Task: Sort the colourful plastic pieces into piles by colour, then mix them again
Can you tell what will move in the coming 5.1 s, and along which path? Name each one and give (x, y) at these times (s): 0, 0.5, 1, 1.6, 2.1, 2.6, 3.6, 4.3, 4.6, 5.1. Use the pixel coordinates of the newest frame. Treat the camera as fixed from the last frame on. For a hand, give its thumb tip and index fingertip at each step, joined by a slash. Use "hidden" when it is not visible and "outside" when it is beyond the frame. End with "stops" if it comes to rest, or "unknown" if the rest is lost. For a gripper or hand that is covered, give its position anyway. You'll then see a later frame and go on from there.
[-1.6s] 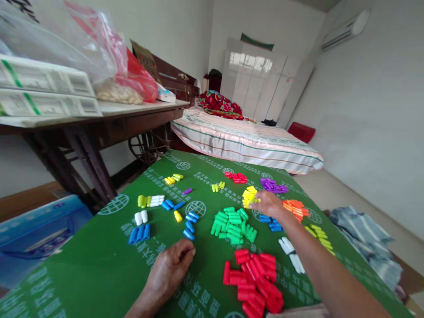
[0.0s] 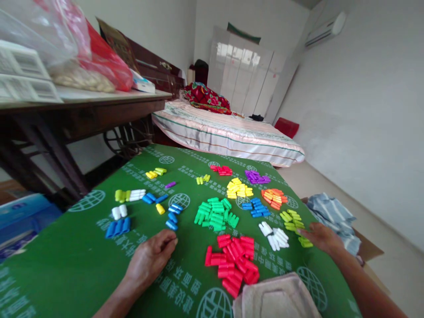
purple plastic piece: (170, 185) (170, 185) (183, 184) (197, 183) (259, 174) hidden hidden hidden hidden hidden
bunch of blue plastic pieces: (174, 212) (174, 212) (174, 212) (174, 212) (174, 212) (174, 212) hidden (250, 201) (251, 204) hidden
left hand: (176, 241)/(175, 244) (173, 244)/(173, 251) (171, 249)/(172, 255) (173, 243)/(172, 250) unknown
right hand: (299, 227)/(308, 235) (226, 206)/(228, 204) (166, 194)/(164, 191) (200, 187)/(196, 187) (261, 176)/(256, 177) (255, 177)/(252, 176) unknown

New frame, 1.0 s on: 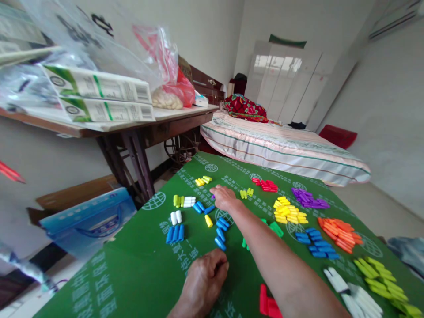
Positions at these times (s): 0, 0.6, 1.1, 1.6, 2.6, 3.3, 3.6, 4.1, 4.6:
purple plastic piece: (231, 193) (245, 193) (315, 191) hidden hidden hidden hidden hidden hidden
bunch of blue plastic pieces: (222, 227) (222, 227) (222, 227) (222, 227) hidden (308, 226) (309, 230) hidden hidden
blue plastic piece: hidden hidden hidden hidden (221, 240) (221, 240) (221, 240) (221, 240) (234, 235)
right hand: (215, 200)/(212, 196) (248, 198)/(243, 197) (318, 195)/(311, 194) (310, 194)/(305, 193) unknown

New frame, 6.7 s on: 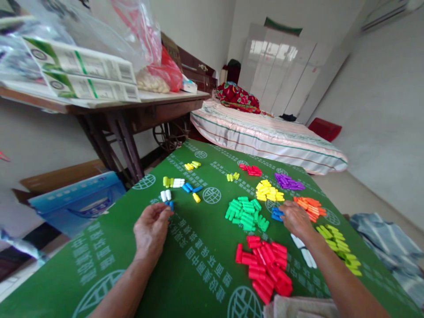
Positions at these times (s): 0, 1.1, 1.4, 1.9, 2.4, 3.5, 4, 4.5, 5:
blue plastic piece: (197, 189) (213, 189) (273, 199) (295, 208) hidden hidden hidden hidden hidden
yellow plastic piece: (196, 197) (196, 197) (196, 197) (196, 197) (196, 197) (212, 192) (265, 183) hidden hidden
right hand: (284, 216)/(281, 217) (217, 193)/(216, 192) (277, 201)/(273, 200) (301, 212)/(297, 213) (297, 207)/(294, 211) (219, 195)/(212, 193) (273, 183)/(266, 184) (245, 178)/(241, 177) (241, 180)/(241, 177)

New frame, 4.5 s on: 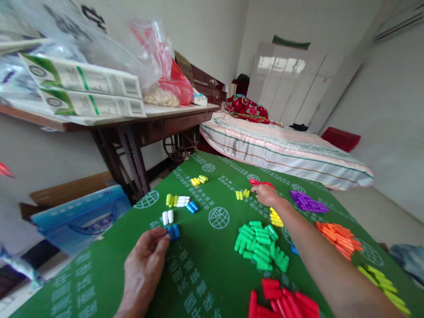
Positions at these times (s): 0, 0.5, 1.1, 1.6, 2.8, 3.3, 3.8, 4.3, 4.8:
lime green plastic pieces: (246, 193) (254, 194) (378, 271) (383, 280) hidden hidden hidden hidden hidden
pair of lime green plastic pieces: (239, 195) (239, 195) (239, 195) (239, 195) (265, 203) (374, 264) hidden hidden hidden
bunch of blue plastic pieces: (173, 231) (173, 231) (173, 231) (173, 231) (173, 231) (173, 231) (173, 231) (169, 247) (193, 252)
left hand: (170, 235)/(164, 232) (173, 233)/(168, 230) (177, 234)/(173, 232) (174, 234)/(170, 232) (173, 232)/(170, 233) (176, 231)/(173, 231) (172, 238)/(170, 236) (164, 238)/(162, 234) (165, 235)/(160, 230)
right hand: (258, 196)/(252, 194) (253, 199)/(253, 195) (390, 284)/(367, 263) (379, 286)/(361, 269) (261, 206)/(262, 200) (376, 263)/(367, 255) unknown

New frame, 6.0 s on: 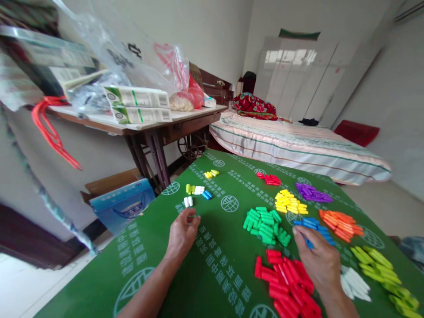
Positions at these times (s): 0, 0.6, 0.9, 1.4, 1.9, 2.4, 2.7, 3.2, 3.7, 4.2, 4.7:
pair of blue plastic pieces: (207, 194) (211, 192) (214, 191) (306, 223) hidden hidden hidden hidden hidden hidden hidden
bunch of white plastic pieces: (199, 190) (199, 190) (199, 190) (199, 190) (199, 190) (205, 185) (227, 180) (340, 264) (334, 270) stops
pair of white plastic pieces: (188, 201) (188, 201) (188, 201) (188, 201) (188, 201) (188, 201) (188, 201) (188, 201) (188, 201) (189, 199) (213, 197)
left hand: (199, 216)/(197, 212) (211, 195)/(216, 193) (213, 193)/(216, 193) (306, 229)/(303, 222) (289, 217)/(282, 211) (205, 190)/(204, 186) (228, 185)/(227, 178) (336, 275)/(335, 267) (320, 261)/(310, 251) (195, 201)/(188, 200) (216, 201)/(215, 199)
right hand: (298, 234)/(293, 231) (361, 235)/(357, 236) (383, 241)/(382, 242) (395, 247)/(395, 247) (400, 262)/(410, 258) (402, 255)/(405, 254) (411, 254)/(410, 253) (412, 254)/(411, 254) (409, 263)/(417, 262) (399, 258)/(407, 258) (402, 250)/(403, 251)

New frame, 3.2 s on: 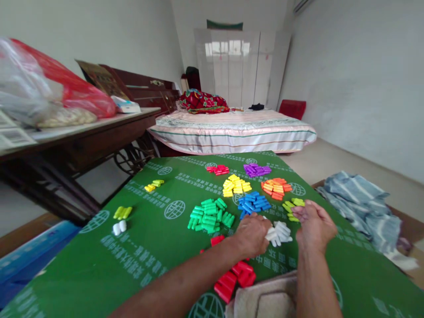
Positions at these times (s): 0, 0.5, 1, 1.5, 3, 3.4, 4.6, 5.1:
pair of white plastic pieces: (119, 227) (119, 227) (118, 233) (150, 217) (283, 253) (283, 253) (283, 253) hidden
bunch of lime green plastic pieces: (123, 212) (123, 212) (123, 212) (123, 212) (120, 219) (136, 207) (300, 218) hidden
left hand: (267, 242)/(267, 235) (251, 238)/(246, 232) (122, 232)/(115, 235) (151, 221)/(152, 220) (124, 219)/(116, 216) (141, 209)/(136, 203) (182, 210)/(183, 206) (137, 209)/(139, 206)
right hand: (305, 202)/(307, 201) (304, 210)/(308, 207) (297, 209)/(303, 206) (299, 201)/(303, 201) (296, 213)/(300, 208) (294, 205)/(299, 203) (300, 216)/(299, 214) unknown

